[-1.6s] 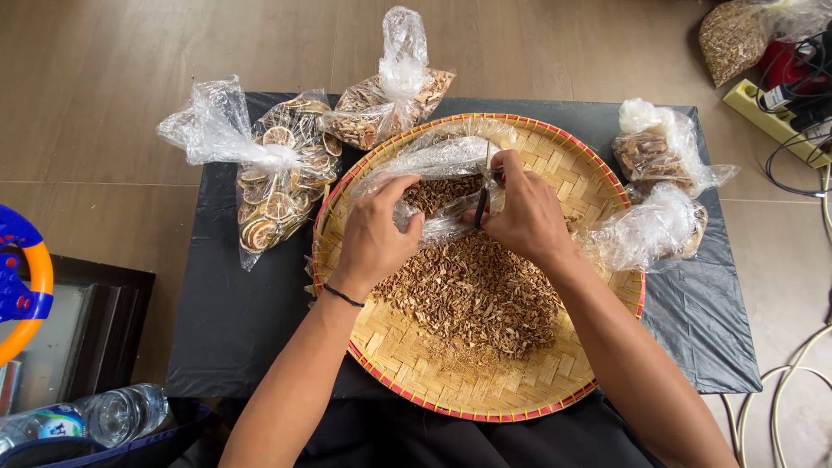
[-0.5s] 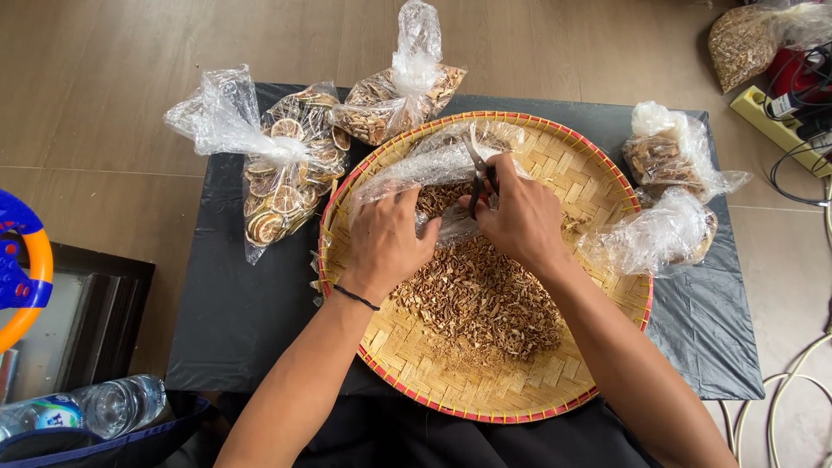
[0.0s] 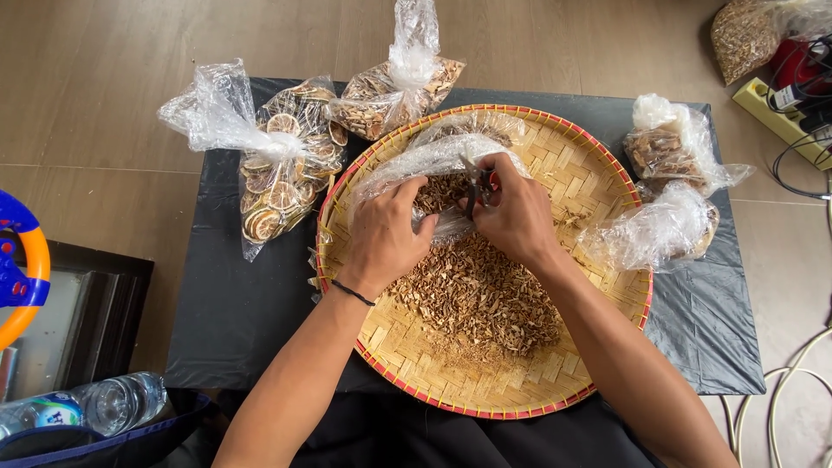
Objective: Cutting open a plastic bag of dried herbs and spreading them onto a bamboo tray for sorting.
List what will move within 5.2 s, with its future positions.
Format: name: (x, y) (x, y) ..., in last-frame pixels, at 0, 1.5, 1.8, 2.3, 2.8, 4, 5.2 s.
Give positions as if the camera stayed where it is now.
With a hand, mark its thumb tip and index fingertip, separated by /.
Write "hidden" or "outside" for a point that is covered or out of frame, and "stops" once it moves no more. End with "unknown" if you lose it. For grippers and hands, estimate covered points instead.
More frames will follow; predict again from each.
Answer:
black-handled scissors: (473, 182) (476, 197) (490, 191) (484, 179) (441, 164) (472, 175) (478, 180)
left hand: (431, 219)/(425, 185) (423, 196)/(430, 172) (410, 191)/(423, 163) (418, 204)/(426, 157) (418, 204)/(426, 164) (420, 197)/(432, 196) (426, 201)/(436, 183)
right hand: (465, 210)/(477, 179) (458, 206)/(471, 186) (467, 198)/(485, 179) (463, 185)/(469, 153) (454, 193)/(439, 152) (435, 193)/(444, 167) (457, 194)/(462, 167)

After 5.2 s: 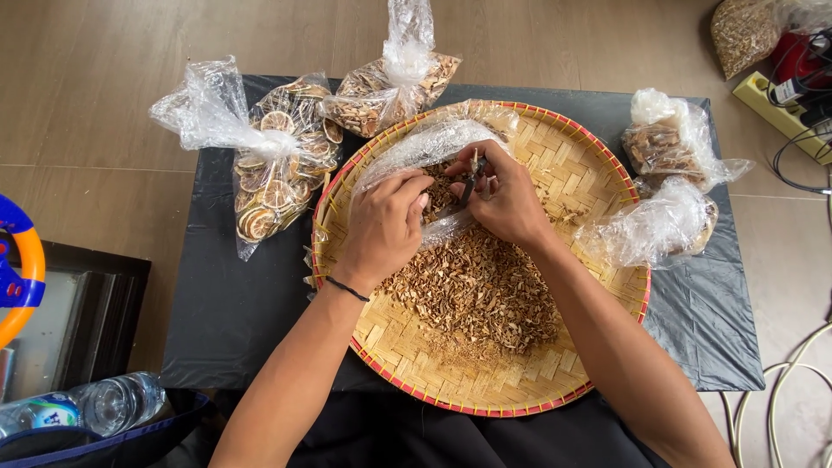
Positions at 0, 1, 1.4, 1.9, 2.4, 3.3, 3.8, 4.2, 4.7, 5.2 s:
black-handled scissors: (472, 175) (512, 163) (495, 205) (478, 202) (473, 206) (497, 205) (496, 259) (499, 267) (492, 267) (491, 268)
left hand: (420, 198)/(430, 179) (418, 190)/(431, 187) (427, 197)/(429, 201) (464, 237)/(473, 244) (467, 250)/(475, 248) (461, 241)/(465, 241) (457, 235)/(460, 236) (450, 232)/(457, 225) (462, 243)/(461, 244) (460, 240)/(458, 243)
right hand: (451, 190)/(456, 163) (459, 182)/(477, 143) (489, 232)/(483, 203) (474, 237)/(465, 200) (477, 239)/(472, 194) (486, 234)/(476, 211) (503, 292)/(484, 266) (501, 294)/(487, 277) (495, 299)/(482, 282) (494, 302)/(480, 284)

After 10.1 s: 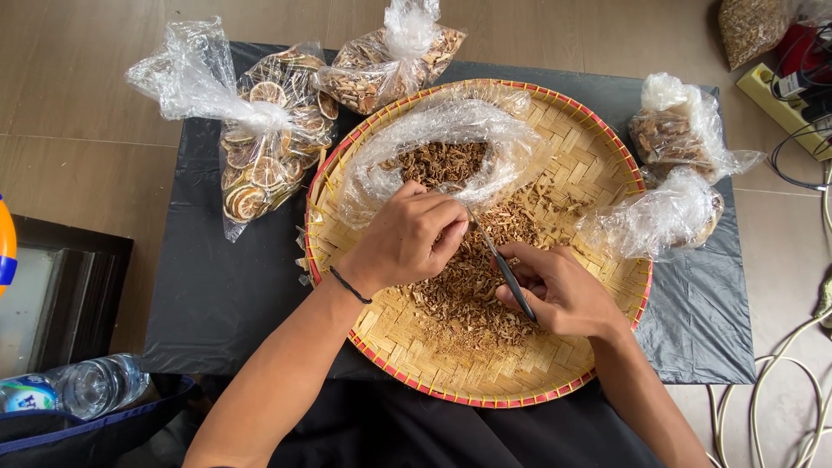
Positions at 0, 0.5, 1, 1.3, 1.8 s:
left hand: (466, 223)/(461, 234) (473, 229)/(467, 232) (475, 231)/(467, 240) (472, 234)/(465, 241) (469, 240)/(458, 249)

